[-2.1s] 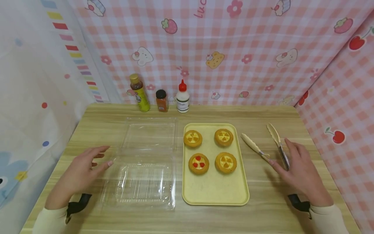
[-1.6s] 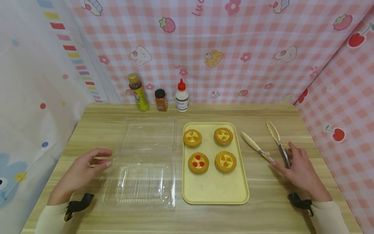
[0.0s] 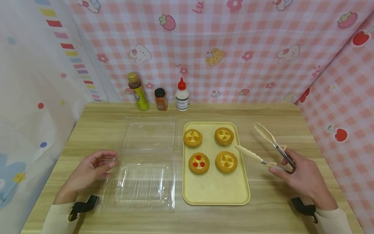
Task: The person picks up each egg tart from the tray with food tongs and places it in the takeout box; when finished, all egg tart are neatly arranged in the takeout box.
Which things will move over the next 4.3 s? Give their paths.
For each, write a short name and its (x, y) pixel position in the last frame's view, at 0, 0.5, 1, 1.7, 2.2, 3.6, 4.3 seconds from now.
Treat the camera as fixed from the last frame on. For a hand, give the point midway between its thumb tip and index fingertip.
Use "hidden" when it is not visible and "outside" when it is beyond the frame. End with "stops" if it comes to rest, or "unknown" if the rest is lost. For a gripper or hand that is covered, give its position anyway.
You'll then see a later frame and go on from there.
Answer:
metal tongs with cream tips: (268, 152) (258, 162) (253, 171) (251, 169) (250, 167) (202, 159) (170, 167)
egg tart with yellow fruit: (226, 162) (226, 162) (226, 162) (226, 160) (226, 158) (175, 158) (146, 170)
right hand: (270, 161) (261, 168) (256, 172) (254, 172) (255, 170) (208, 159) (178, 165)

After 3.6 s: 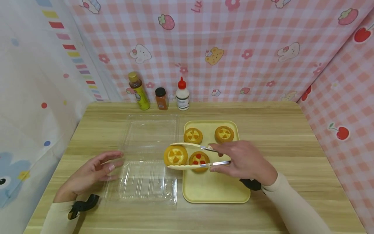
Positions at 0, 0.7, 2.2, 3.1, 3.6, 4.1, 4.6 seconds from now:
metal tongs with cream tips: (201, 157) (170, 165) (145, 179) (158, 167) (184, 157) (210, 156) (219, 164)
egg tart with yellow fruit: (175, 156) (147, 169) (125, 184) stops
right hand: (208, 157) (178, 163) (156, 177) (168, 165) (192, 157) (214, 157) (224, 166)

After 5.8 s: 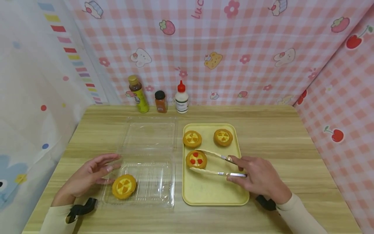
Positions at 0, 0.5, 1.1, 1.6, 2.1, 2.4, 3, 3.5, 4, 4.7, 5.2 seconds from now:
metal tongs with cream tips: (220, 165) (215, 160) (207, 158) (189, 159) (175, 162) (169, 163) (164, 166) (162, 169) (163, 167) (183, 149) (209, 143)
egg tart with red strawberries: (196, 161) (190, 153) (182, 153) (164, 156) (150, 162) (145, 165) (142, 169) stops
right hand: (225, 168) (222, 164) (212, 161) (196, 160) (182, 162) (177, 163) (170, 166) (169, 169) (169, 165) (189, 152) (213, 148)

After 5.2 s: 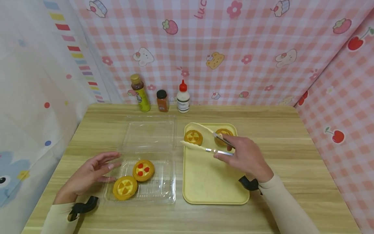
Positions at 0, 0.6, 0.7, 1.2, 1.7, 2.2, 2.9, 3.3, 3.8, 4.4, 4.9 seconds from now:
metal tongs with cream tips: (210, 142) (238, 143) (240, 144) (243, 146) (244, 146) (244, 143) (225, 147) (210, 151) (191, 164) (175, 178) (168, 178)
egg tart with yellow fruit: (223, 136) (223, 136) (223, 136) (223, 136) (225, 136) (223, 132) (202, 137) (186, 145) (167, 162) (152, 181) (147, 184)
right hand: (214, 147) (240, 148) (242, 149) (245, 149) (246, 152) (246, 149) (229, 151) (215, 155) (198, 166) (183, 177) (177, 177)

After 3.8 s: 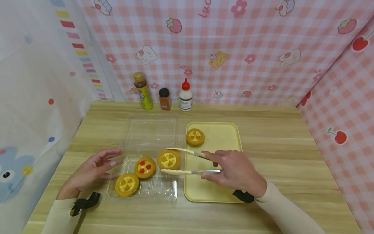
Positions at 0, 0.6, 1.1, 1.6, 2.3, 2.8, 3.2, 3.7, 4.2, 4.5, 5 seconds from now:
metal tongs with cream tips: (193, 162) (177, 176) (170, 176) (171, 171) (174, 171) (194, 146) (207, 139) (213, 141) (213, 142) (214, 142) (211, 142)
egg tart with yellow fruit: (169, 161) (154, 179) (149, 181) stops
right hand: (200, 164) (185, 175) (179, 175) (179, 169) (180, 169) (200, 149) (210, 142) (217, 143) (217, 145) (218, 144) (215, 144)

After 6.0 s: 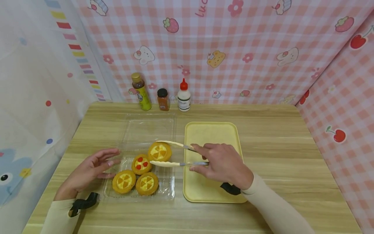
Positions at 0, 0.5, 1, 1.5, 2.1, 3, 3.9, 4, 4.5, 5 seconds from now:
metal tongs with cream tips: (183, 155) (176, 163) (175, 165) (179, 160) (183, 156) (215, 139) (263, 136) (266, 138) (272, 140) (272, 143)
egg tart with yellow fruit: (160, 153) (154, 161) (153, 164) (160, 160) (161, 163) stops
right hand: (191, 157) (183, 163) (181, 164) (187, 161) (190, 158) (219, 143) (263, 141) (265, 144) (270, 150) (270, 152)

